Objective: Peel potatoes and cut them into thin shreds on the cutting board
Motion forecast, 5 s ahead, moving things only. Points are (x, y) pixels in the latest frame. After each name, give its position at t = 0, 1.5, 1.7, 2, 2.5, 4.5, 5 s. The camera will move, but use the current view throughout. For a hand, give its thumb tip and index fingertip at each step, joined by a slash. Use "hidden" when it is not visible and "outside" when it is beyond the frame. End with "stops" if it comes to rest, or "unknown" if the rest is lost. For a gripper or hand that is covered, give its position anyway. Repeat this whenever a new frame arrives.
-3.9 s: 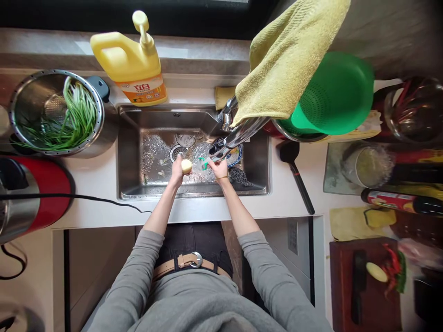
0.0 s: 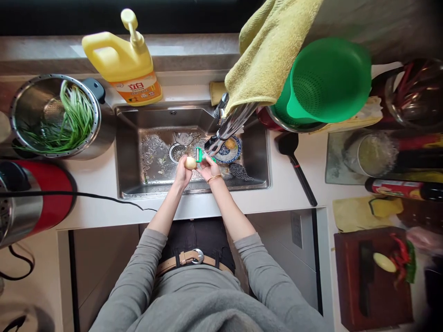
left hand: (186, 154)/(187, 156) (186, 155)/(188, 159) (186, 156)/(186, 161) (180, 150)/(186, 160) (178, 150)/(185, 159) (183, 156)/(185, 159) (177, 150)/(185, 155)
right hand: (205, 155)/(204, 158) (192, 159)/(198, 156) (201, 155)/(208, 150) (198, 153)/(204, 151) (207, 150)/(215, 148) (199, 155)/(205, 154) (200, 154)/(207, 153)

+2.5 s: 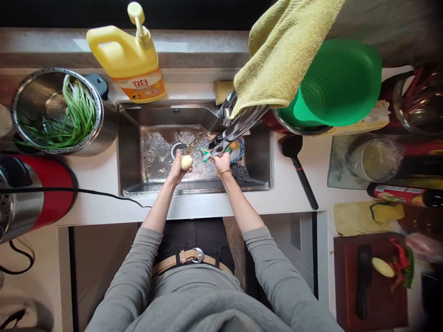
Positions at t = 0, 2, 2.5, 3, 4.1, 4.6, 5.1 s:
pale peeled potato: (186, 162) (188, 164) (186, 161) (194, 167) (185, 164) (201, 162) (200, 157)
green vegetable peeler: (211, 154) (200, 159) (201, 157) (202, 161) (208, 157) (209, 167) (213, 170)
left hand: (181, 149)/(188, 159) (185, 155)/(187, 159) (180, 150)/(187, 155) (188, 155)/(198, 164) (180, 151)/(188, 161) (200, 156)/(201, 154) (204, 162)/(200, 149)
right hand: (209, 150)/(218, 149) (202, 155)/(208, 154) (203, 155)/(209, 153) (199, 158)/(209, 152) (207, 155)/(213, 151) (202, 165)/(203, 164) (203, 148)/(195, 151)

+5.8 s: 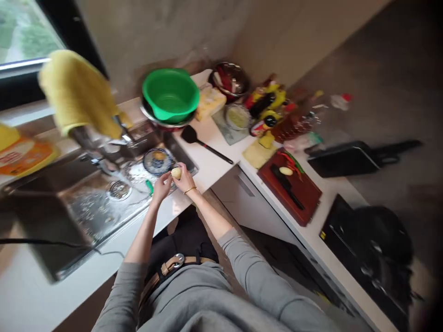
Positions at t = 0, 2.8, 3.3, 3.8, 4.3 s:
oval yellow-brown potato: (159, 156) (138, 197) (138, 203) (138, 198) (133, 199)
green vegetable peeler: (150, 187) (137, 185) (127, 191) (128, 187) (134, 180)
left hand: (171, 178)/(171, 173) (122, 195)/(126, 194) (116, 199)/(122, 197) (114, 197)/(125, 195) (111, 199)/(121, 197)
right hand: (175, 176)/(177, 165) (130, 180)/(135, 182) (122, 190)/(127, 187) (124, 186)/(132, 184) (130, 178)/(137, 173)

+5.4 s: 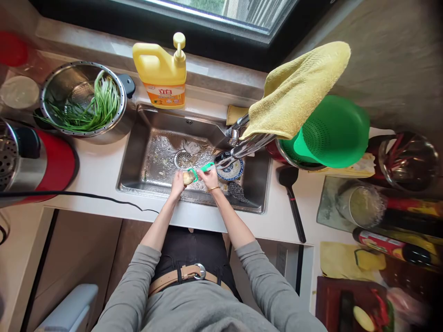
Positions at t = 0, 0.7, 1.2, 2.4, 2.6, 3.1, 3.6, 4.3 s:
green vegetable peeler: (199, 171) (216, 171) (206, 168) (199, 172) (212, 171) (201, 173) (211, 170) (202, 170)
right hand: (198, 171)/(204, 170) (210, 169)/(218, 168) (206, 170)/(211, 169) (197, 172)/(201, 171) (207, 168)/(213, 168) (198, 171)/(203, 171) (207, 167)/(215, 167) (202, 167)/(204, 169)

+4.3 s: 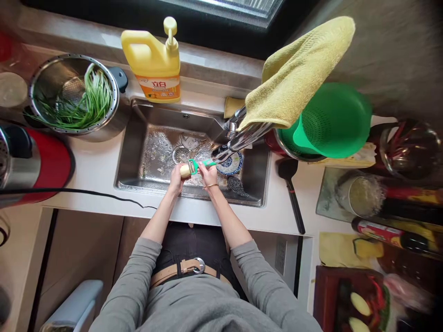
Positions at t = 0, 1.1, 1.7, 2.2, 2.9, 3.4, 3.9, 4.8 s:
green vegetable peeler: (199, 165) (212, 163) (210, 165) (201, 165) (212, 164) (200, 167) (200, 166) (199, 171)
left hand: (182, 164)/(184, 165) (179, 162)/(188, 167) (180, 163)/(191, 168) stops
right hand: (199, 162)/(202, 164) (208, 160)/(214, 159) (206, 158)/(212, 160) (200, 164)/(205, 162) (207, 160)/(216, 160) (199, 166)/(204, 163) (199, 164)/(204, 163) (198, 169)/(203, 165)

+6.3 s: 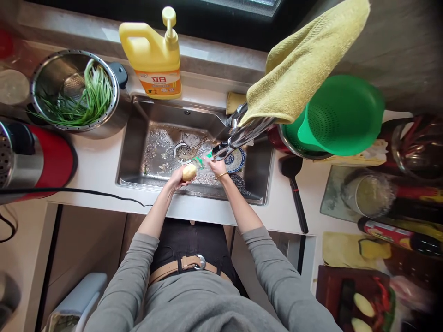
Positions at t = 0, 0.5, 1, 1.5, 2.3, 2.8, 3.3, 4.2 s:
left hand: (188, 164)/(195, 172) (182, 156)/(191, 160) (189, 161)/(192, 159) (183, 164)/(190, 159) (199, 170)/(194, 164) unknown
right hand: (202, 160)/(207, 158) (206, 157)/(208, 161) (203, 159)/(204, 160) (193, 162)/(197, 162) (204, 155)/(208, 153) (206, 154)/(210, 152) (199, 160)/(201, 159) (202, 161)/(205, 158)

